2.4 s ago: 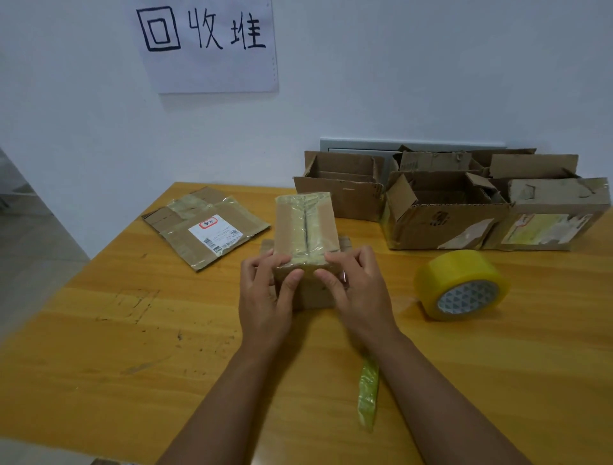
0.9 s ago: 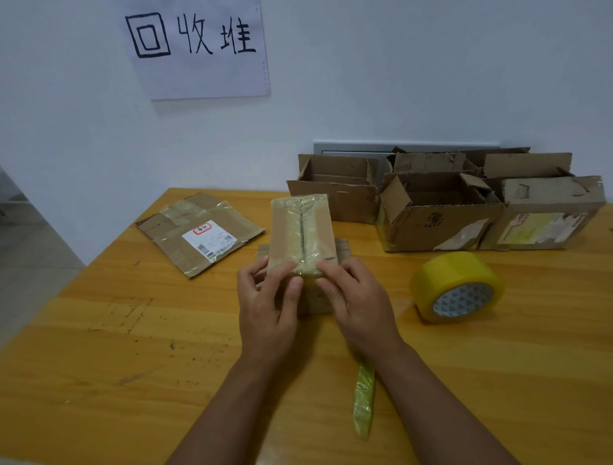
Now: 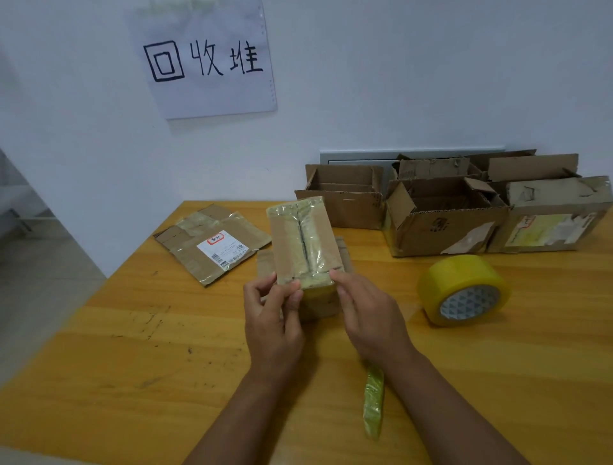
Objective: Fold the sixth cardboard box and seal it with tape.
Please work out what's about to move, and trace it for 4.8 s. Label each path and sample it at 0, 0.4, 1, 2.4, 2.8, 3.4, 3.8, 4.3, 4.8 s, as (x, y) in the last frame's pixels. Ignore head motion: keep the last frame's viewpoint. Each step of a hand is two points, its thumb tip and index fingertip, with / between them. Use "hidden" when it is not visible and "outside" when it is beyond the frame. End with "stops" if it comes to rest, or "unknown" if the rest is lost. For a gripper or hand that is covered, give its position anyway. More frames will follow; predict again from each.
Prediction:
cardboard box with green print: (306, 259) (302, 253) (309, 249) (322, 280) (340, 252) outside (596, 241) (575, 251) (577, 250)
left hand: (295, 292)/(298, 282) (276, 248)/(249, 224) (245, 255)/(239, 234) (253, 262)/(264, 267) (330, 266)/(296, 232) outside/(603, 180) (567, 203)/(557, 231) (587, 235)/(554, 234) (597, 227)/(542, 211)
right hand: (339, 289)/(329, 271) (359, 258)/(356, 252) (359, 274)/(374, 309) (404, 253)/(385, 240) (403, 243)/(411, 212) outside outside outside outside

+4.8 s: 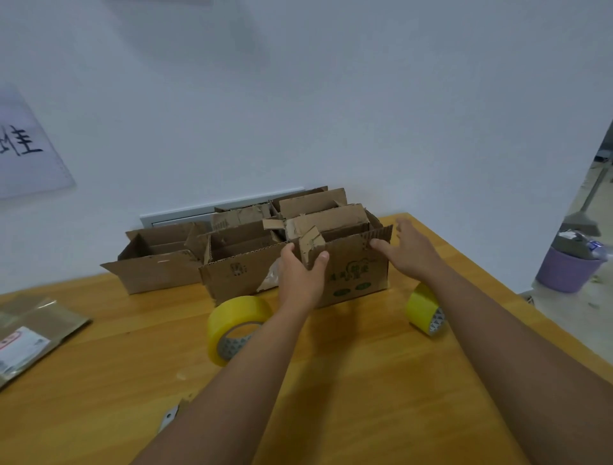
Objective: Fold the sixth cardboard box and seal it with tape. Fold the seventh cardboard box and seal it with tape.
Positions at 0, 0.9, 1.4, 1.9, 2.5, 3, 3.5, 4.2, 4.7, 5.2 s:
cardboard box with white and red shipping label: (34, 334) (34, 334) (56, 326) (60, 328) (51, 378) (70, 385) (83, 382) (76, 361) (85, 364) (103, 362)
left hand: (323, 251)/(297, 244) outside (26, 366)/(13, 355) outside outside outside outside outside outside outside
right hand: (372, 240)/(392, 223) (21, 426)/(40, 372) (19, 433)/(48, 389) (22, 429)/(49, 391) (29, 361)/(89, 316) outside/(49, 353) outside/(47, 370) (17, 353)/(14, 323) (48, 359)/(32, 363) (9, 390)/(24, 366)

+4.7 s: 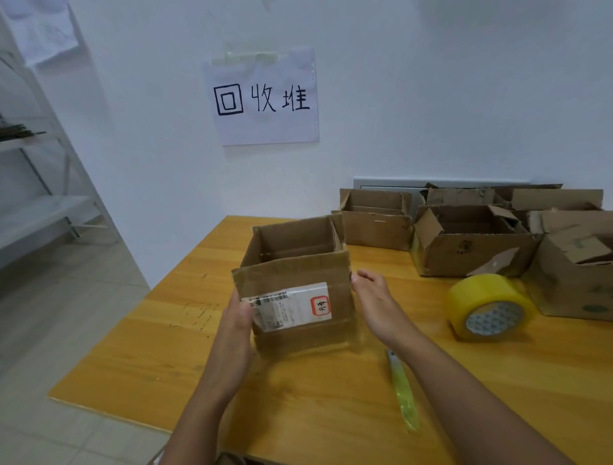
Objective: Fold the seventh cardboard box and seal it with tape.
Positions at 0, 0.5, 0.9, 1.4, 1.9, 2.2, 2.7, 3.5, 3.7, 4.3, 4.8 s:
cardboard box with white and red shipping label: (295, 288) (304, 289) (299, 293) (301, 296) (298, 298) (296, 310) (304, 336) (305, 329) (305, 329) (351, 320) (352, 323)
large yellow tape roll: (489, 307) (489, 307) (489, 307) (489, 307) (489, 307) (489, 307) (489, 307) (489, 307) (489, 307) (488, 309) (470, 289)
left hand: (243, 303)/(258, 279) (267, 300)/(264, 280) (255, 278)/(256, 280) (269, 272)/(268, 226) (265, 278)/(266, 257) (258, 302)/(262, 282) (279, 331)/(285, 309) (330, 345)/(310, 329) (335, 351)/(310, 329) (376, 325)/(363, 309) (368, 321)/(365, 293)
right hand: (351, 273)/(340, 272) (344, 286)/(335, 273) (338, 274)/(332, 273) (329, 271)/(333, 225) (328, 270)/(326, 253) (331, 295)/(325, 277) (332, 328)/(332, 296) (327, 360)/(332, 305) (382, 312)/(373, 265) (445, 297)/(462, 285) (436, 270)/(452, 268)

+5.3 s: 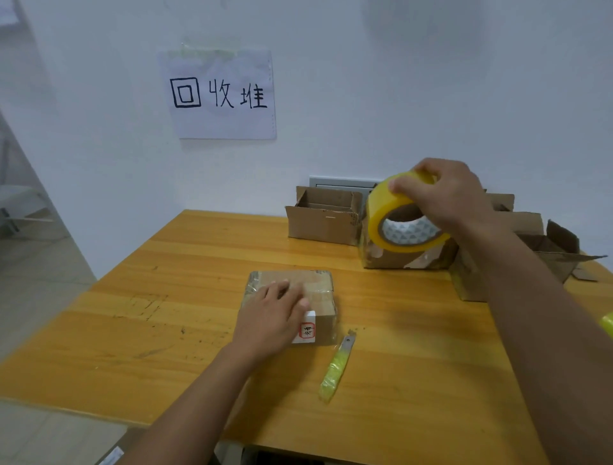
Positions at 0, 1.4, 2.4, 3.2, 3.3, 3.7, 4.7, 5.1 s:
large yellow tape roll: (409, 213) (309, 260) (313, 264) (310, 265) (312, 265) (312, 267) (305, 263) (311, 266)
left hand: (303, 294)/(302, 281) (265, 275)/(272, 282) (234, 278)/(237, 296) (239, 290)/(230, 296) (239, 285)/(235, 290) (240, 291)/(241, 292) (290, 295)/(270, 258) (287, 292)/(271, 261)
right hand: (393, 177)/(402, 181) (319, 226)/(315, 226) (317, 258)/(315, 226) (318, 273)/(327, 225) (319, 277)/(329, 228) (319, 280)/(334, 230) (306, 282)/(333, 231) (319, 278)/(330, 245)

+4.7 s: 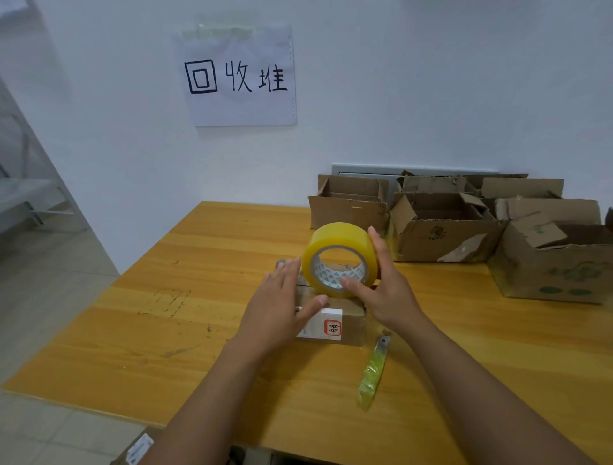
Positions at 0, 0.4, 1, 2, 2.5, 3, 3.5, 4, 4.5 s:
cardboard box with white and red shipping label: (321, 309) (321, 308) (308, 298) (309, 295) (308, 295) (309, 293) (312, 293) (308, 294) (307, 295)
large yellow tape roll: (340, 260) (344, 262) (330, 253) (359, 254) (356, 254) (382, 257) (404, 287) (401, 292) (449, 293)
left hand: (322, 293)/(298, 253) (319, 290)/(299, 257) (300, 284)/(284, 260) (312, 296)/(303, 264) (338, 297)/(314, 265) (352, 302)/(331, 265) (360, 310)/(343, 271) (358, 296)/(355, 263) (358, 297)/(358, 263)
right hand: (340, 279)/(368, 224) (354, 275)/(365, 239) (338, 265)/(353, 246) (367, 267)/(378, 243) (352, 271)/(367, 257) (401, 267)/(408, 261) (420, 294)/(430, 286) (408, 308)/(425, 287) (463, 306)/(480, 287)

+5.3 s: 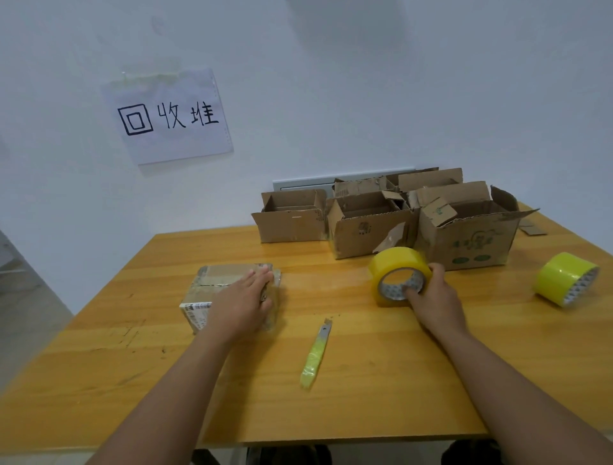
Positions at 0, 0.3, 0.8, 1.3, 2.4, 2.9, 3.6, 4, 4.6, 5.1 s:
cardboard box with white and red shipping label: (232, 297) (225, 298) (225, 299) (221, 298) (222, 292) (223, 294) (222, 295) (220, 295) (213, 290) (203, 290)
large yellow tape roll: (399, 275) (414, 272) (385, 272) stops
yellow-green utility knife: (316, 354) (316, 354) (316, 354) (300, 317) (287, 295) (280, 306) (307, 348) stops
left hand: (268, 293)/(272, 267) (264, 291)/(265, 264) (269, 291)/(266, 264) (274, 295)/(265, 262) (267, 295)/(265, 265) (266, 298)/(257, 259) (264, 295)/(258, 259) (263, 298)/(258, 260) (244, 306)/(247, 285) (232, 305)/(240, 286)
right hand: (408, 284)/(428, 269) (425, 278)/(445, 268) (322, 324)/(332, 308) (290, 309)/(287, 308) (283, 292)/(278, 279) (276, 299)/(274, 292) (307, 342)/(300, 340) (279, 271)/(273, 270) (273, 287)/(276, 295) (270, 295)/(272, 295)

